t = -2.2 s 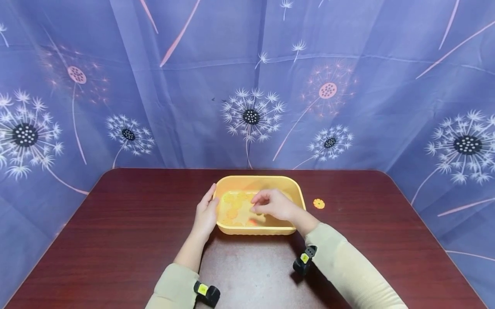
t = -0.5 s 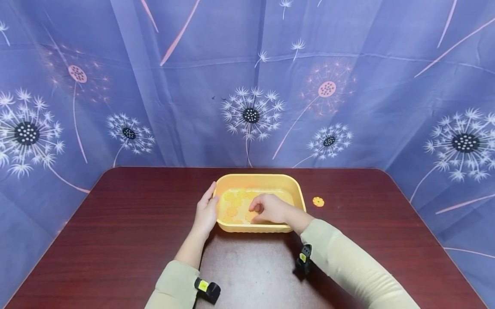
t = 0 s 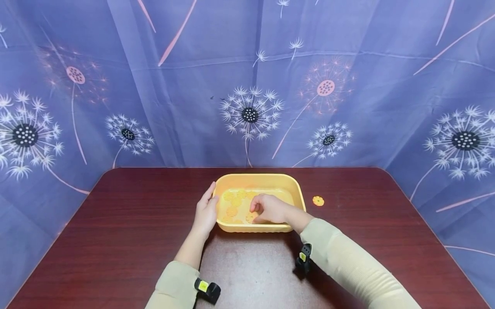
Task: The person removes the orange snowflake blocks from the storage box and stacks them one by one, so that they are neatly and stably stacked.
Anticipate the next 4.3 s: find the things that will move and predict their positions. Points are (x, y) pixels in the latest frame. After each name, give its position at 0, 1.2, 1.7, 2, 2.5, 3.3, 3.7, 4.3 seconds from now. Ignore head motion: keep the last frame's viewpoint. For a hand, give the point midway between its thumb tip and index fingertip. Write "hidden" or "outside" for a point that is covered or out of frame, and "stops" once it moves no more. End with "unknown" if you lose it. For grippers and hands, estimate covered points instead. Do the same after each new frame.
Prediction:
orange snowflake block: (251, 216) (251, 212) (253, 205) (256, 200) (261, 194) (269, 188) (274, 185) (285, 182)
right hand: (256, 218) (256, 209) (258, 203) (259, 200) (265, 193) (275, 186) (280, 184) (291, 182)

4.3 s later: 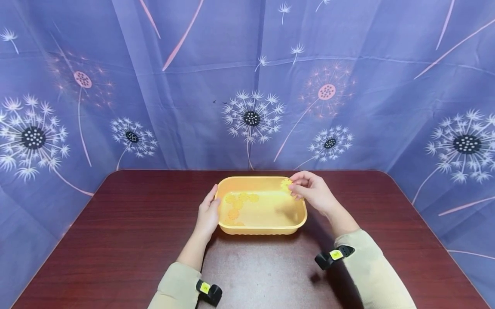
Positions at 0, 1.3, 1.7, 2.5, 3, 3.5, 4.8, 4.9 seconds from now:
orange snowflake block: (286, 185) (310, 189) (315, 191) (321, 196) (321, 199) stops
right hand: (292, 184) (316, 189) (321, 192) (327, 195) (328, 197) stops

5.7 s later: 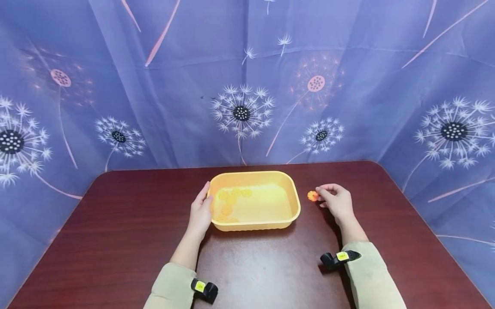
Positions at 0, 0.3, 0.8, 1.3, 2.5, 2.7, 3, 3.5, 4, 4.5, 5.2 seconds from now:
orange snowflake block: (233, 220) (233, 220) (233, 220) (233, 220) (233, 220) (233, 220) (233, 220) (234, 219) (236, 215) (238, 212) (242, 206)
right hand: (320, 189) (316, 185) (302, 180) (281, 178) (244, 213) (244, 218) (243, 218) (236, 220) (239, 217) (243, 210) (245, 202)

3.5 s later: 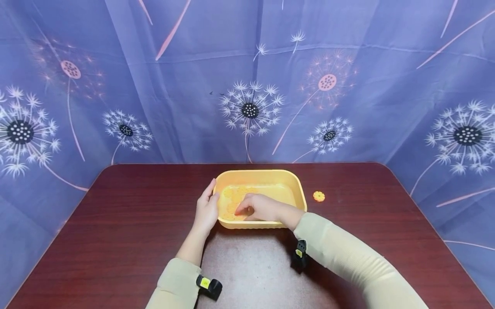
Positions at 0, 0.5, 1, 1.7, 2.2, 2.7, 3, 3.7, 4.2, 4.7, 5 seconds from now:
orange snowflake block: (239, 217) (241, 213) (243, 210) (247, 205) (249, 199) (250, 194) (252, 191) (262, 189) (269, 186) (276, 184) (280, 183)
right hand: (242, 218) (245, 215) (248, 208) (251, 200) (254, 195) (255, 192) (255, 189) (265, 187) (272, 186) (279, 185) (282, 185)

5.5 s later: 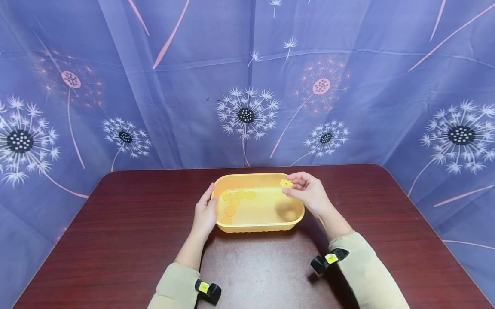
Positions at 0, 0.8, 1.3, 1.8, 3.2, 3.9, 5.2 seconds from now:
orange snowflake block: (286, 184) (304, 182) (313, 183) (318, 187) (318, 196) stops
right hand: (287, 186) (305, 184) (313, 184) (319, 188) (318, 195) stops

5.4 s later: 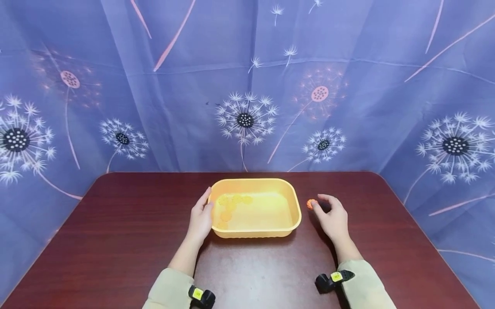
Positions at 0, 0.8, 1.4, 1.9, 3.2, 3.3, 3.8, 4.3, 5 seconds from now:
right hand: (318, 199) (308, 194) (288, 187) (271, 186) (251, 191) (251, 191) (249, 198) (247, 202) (252, 209)

